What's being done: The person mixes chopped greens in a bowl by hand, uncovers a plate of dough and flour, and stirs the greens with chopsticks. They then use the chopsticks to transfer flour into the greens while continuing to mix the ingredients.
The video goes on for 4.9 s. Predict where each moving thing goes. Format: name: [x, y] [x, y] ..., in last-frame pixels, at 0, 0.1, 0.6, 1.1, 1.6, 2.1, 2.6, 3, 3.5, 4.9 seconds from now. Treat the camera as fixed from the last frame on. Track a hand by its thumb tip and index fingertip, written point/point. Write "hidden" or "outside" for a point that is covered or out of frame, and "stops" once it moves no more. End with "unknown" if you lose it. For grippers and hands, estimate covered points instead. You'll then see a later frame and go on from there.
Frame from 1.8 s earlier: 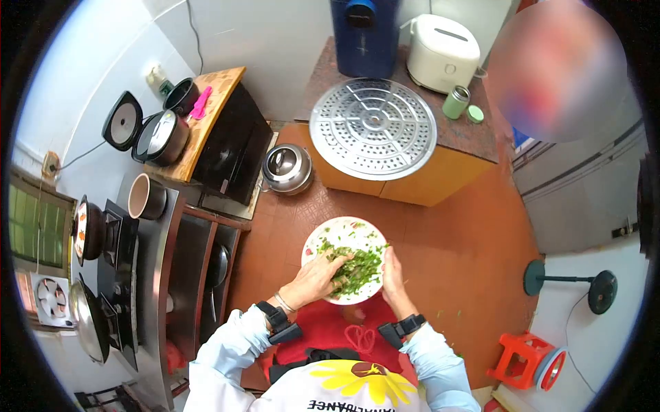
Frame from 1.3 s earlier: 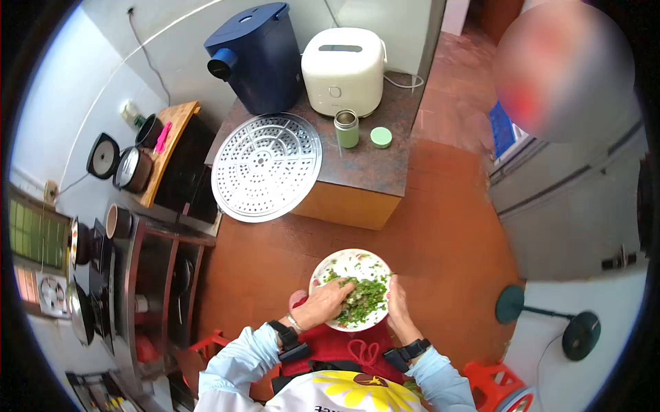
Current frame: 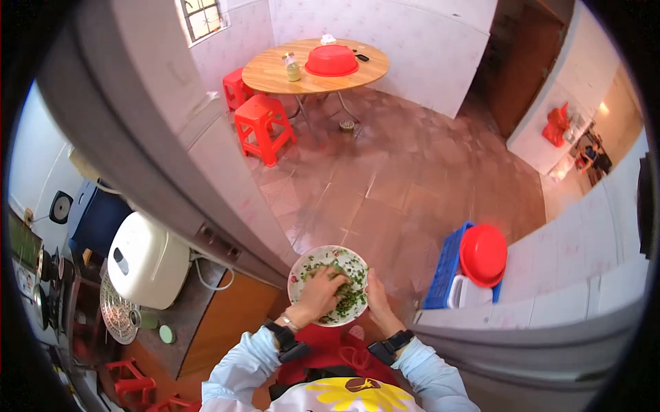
white floral bowl: [329, 285] [341, 260] [366, 168] [362, 113] [330, 98] [317, 108] [319, 109] [323, 110] [336, 110] [336, 110]
chopped greens mixture: [336, 289] [349, 261] [374, 164] [366, 111] [333, 95] [319, 104] [320, 105] [324, 106] [329, 98] [336, 94]
red plastic basin: [331, 60] [331, 60] [331, 60] [331, 60] [331, 60] [331, 60] [321, 67] [324, 65] [318, 41] [303, 57]
left hand: [341, 295]/[347, 283] [347, 272]/[350, 253] [366, 169]/[372, 154] [359, 115]/[360, 107] [328, 100]/[327, 93] [317, 108]/[314, 103] [318, 109]/[314, 105] [322, 110]/[319, 106] [327, 101]/[324, 97] [334, 97]/[329, 93]
right hand: [372, 270]/[359, 274] [380, 243]/[366, 250] [394, 159]/[384, 166] [380, 104]/[373, 111] [342, 91]/[337, 98] [325, 99]/[325, 107] [342, 96]/[343, 99] [348, 88]/[349, 90] [338, 47]/[336, 50] [355, 60]/[355, 59]

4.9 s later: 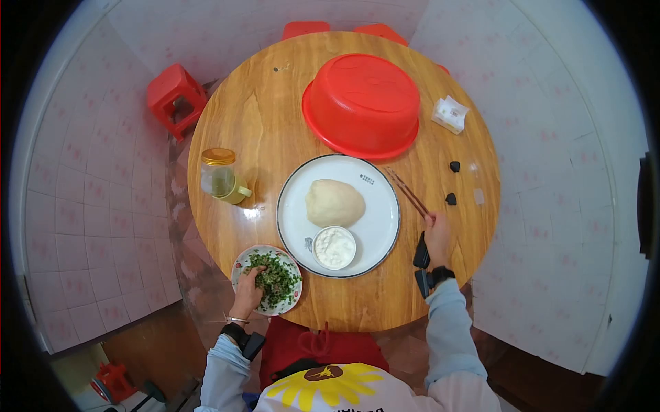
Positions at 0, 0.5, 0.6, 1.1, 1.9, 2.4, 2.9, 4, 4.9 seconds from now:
white floral bowl: [267, 280] [267, 280] [267, 280] [267, 280] [267, 280] [267, 280] [267, 280] [233, 313] [245, 298]
chopped greens mixture: [272, 280] [271, 281] [272, 280] [268, 286] [262, 293] [260, 300] [260, 300] [254, 297] [258, 284]
pair of brown chopsticks: [410, 195] [409, 197] [411, 197] [435, 202] [418, 312] [431, 307] [442, 269] [405, 240] [425, 282]
black oblong case: [422, 250] [422, 250] [422, 250] [422, 250] [422, 250] [422, 250] [441, 250] [439, 239] [439, 239]
large white plate with dough and flour bowl: [338, 215] [338, 215] [338, 215] [338, 215] [338, 215] [338, 215] [338, 215] [334, 231] [338, 242]
left hand: [258, 285]/[263, 267] [260, 288]/[263, 271] [260, 288]/[262, 271] [268, 298]/[255, 270] [257, 305]/[248, 282] [252, 309]/[247, 286] [256, 309]/[247, 286] [258, 302]/[250, 275] [267, 299]/[239, 273]
right hand: [426, 217]/[431, 215] [429, 219]/[429, 213] [428, 218]/[425, 212] [438, 229]/[433, 220] [438, 310]/[424, 308] [419, 317]/[426, 312] [428, 254]/[435, 252] [394, 245]/[396, 255] [457, 292]/[440, 290]

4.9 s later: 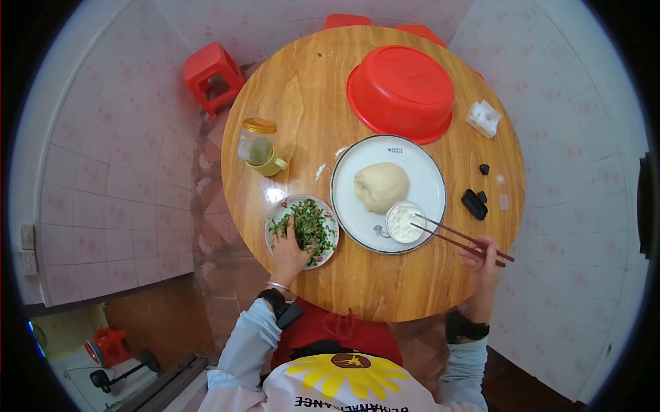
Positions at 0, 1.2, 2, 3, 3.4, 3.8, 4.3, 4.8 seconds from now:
pair of brown chopsticks: [463, 240] [437, 251] [348, 244] [434, 265] [440, 259] [447, 264] stops
left hand: [312, 247]/[291, 215] [302, 244]/[299, 221] [294, 251]/[281, 226] [301, 237]/[311, 222] [300, 259]/[296, 225] [292, 241]/[295, 225] [312, 247]/[325, 227] [303, 245]/[301, 225]
right hand: [495, 241]/[480, 240] [456, 254]/[445, 252] [356, 238]/[349, 240] [450, 269]/[441, 264] [458, 265]/[449, 261] [466, 268]/[457, 264] [468, 273]/[460, 269] [469, 271]/[461, 268]

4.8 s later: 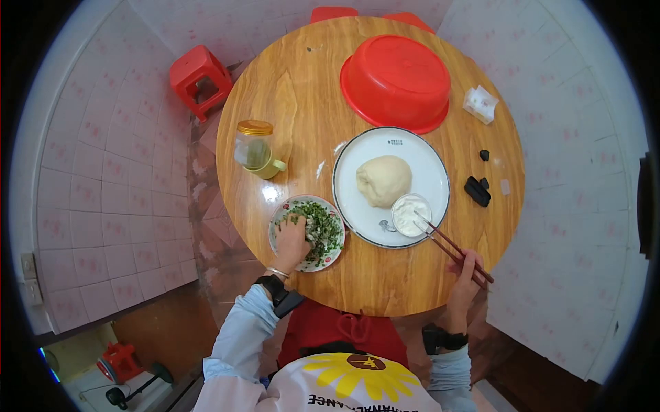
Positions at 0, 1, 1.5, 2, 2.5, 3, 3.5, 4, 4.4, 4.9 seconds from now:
left hand: [307, 239]/[304, 220] [307, 257]/[309, 244] [308, 246]/[308, 220] [326, 236]/[323, 220] [312, 257]/[316, 243] [311, 246]/[315, 219] [326, 243]/[329, 227] [290, 253]/[299, 236] [322, 250]/[328, 225] [312, 242]/[316, 230]

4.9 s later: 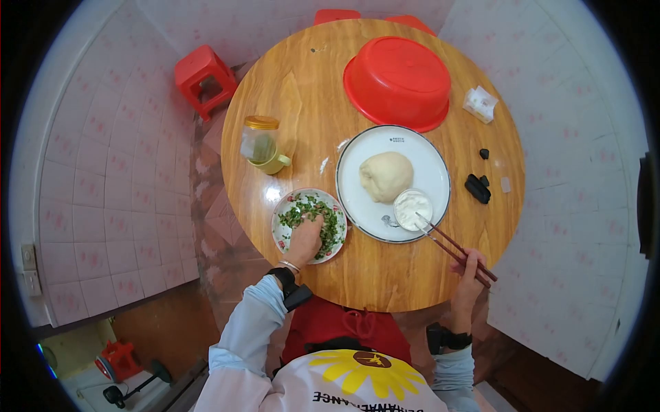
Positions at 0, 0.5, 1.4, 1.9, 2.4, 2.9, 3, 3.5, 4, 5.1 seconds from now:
pair of brown chopsticks: [456, 249] [456, 251] [453, 247] [458, 244] [443, 238] [443, 242] [443, 243] [357, 242] [348, 249] [438, 248]
left hand: [314, 235]/[319, 224] [332, 226]/[331, 205] [308, 228]/[301, 224] [327, 232]/[331, 210] [310, 232]/[303, 209] [311, 231]/[307, 212] [314, 233]/[308, 214] [287, 227]/[286, 213] [302, 233]/[297, 212] [319, 230]/[329, 218]
right hand: [473, 254]/[467, 251] [473, 255]/[466, 252] [470, 252]/[464, 250] [474, 249]/[468, 246] [458, 238]/[447, 236] [464, 249]/[453, 246] [465, 249]/[454, 247] [377, 237]/[366, 238] [357, 251]/[354, 249] [450, 256]/[444, 251]

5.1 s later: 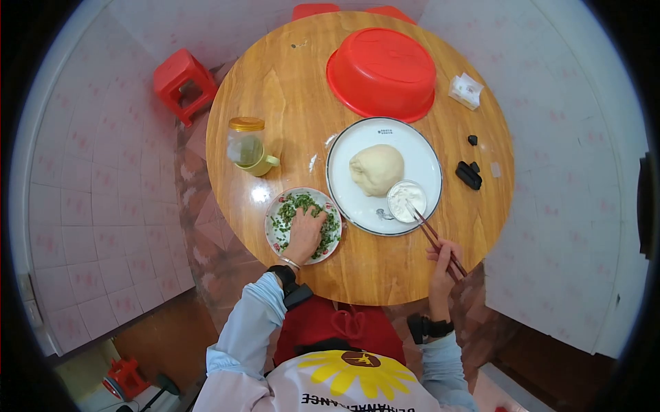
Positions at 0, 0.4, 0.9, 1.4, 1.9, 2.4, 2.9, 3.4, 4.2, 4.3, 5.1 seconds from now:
pair of brown chopsticks: [436, 240] [436, 241] [442, 241] [442, 238] [424, 238] [416, 204] stops
left hand: [313, 230]/[323, 217] [301, 258]/[311, 236] [307, 233]/[307, 214] [316, 225]/[317, 207] [296, 243]/[303, 223] [296, 243]/[303, 223] [296, 243]/[302, 223] [300, 245]/[295, 218] [298, 231]/[284, 212] stops
right hand: [448, 246]/[442, 242] [443, 243]/[437, 240] [449, 243]/[442, 239] [449, 247]/[446, 240] [420, 257]/[423, 253] [412, 223]/[412, 215] [438, 203]/[432, 193] unknown

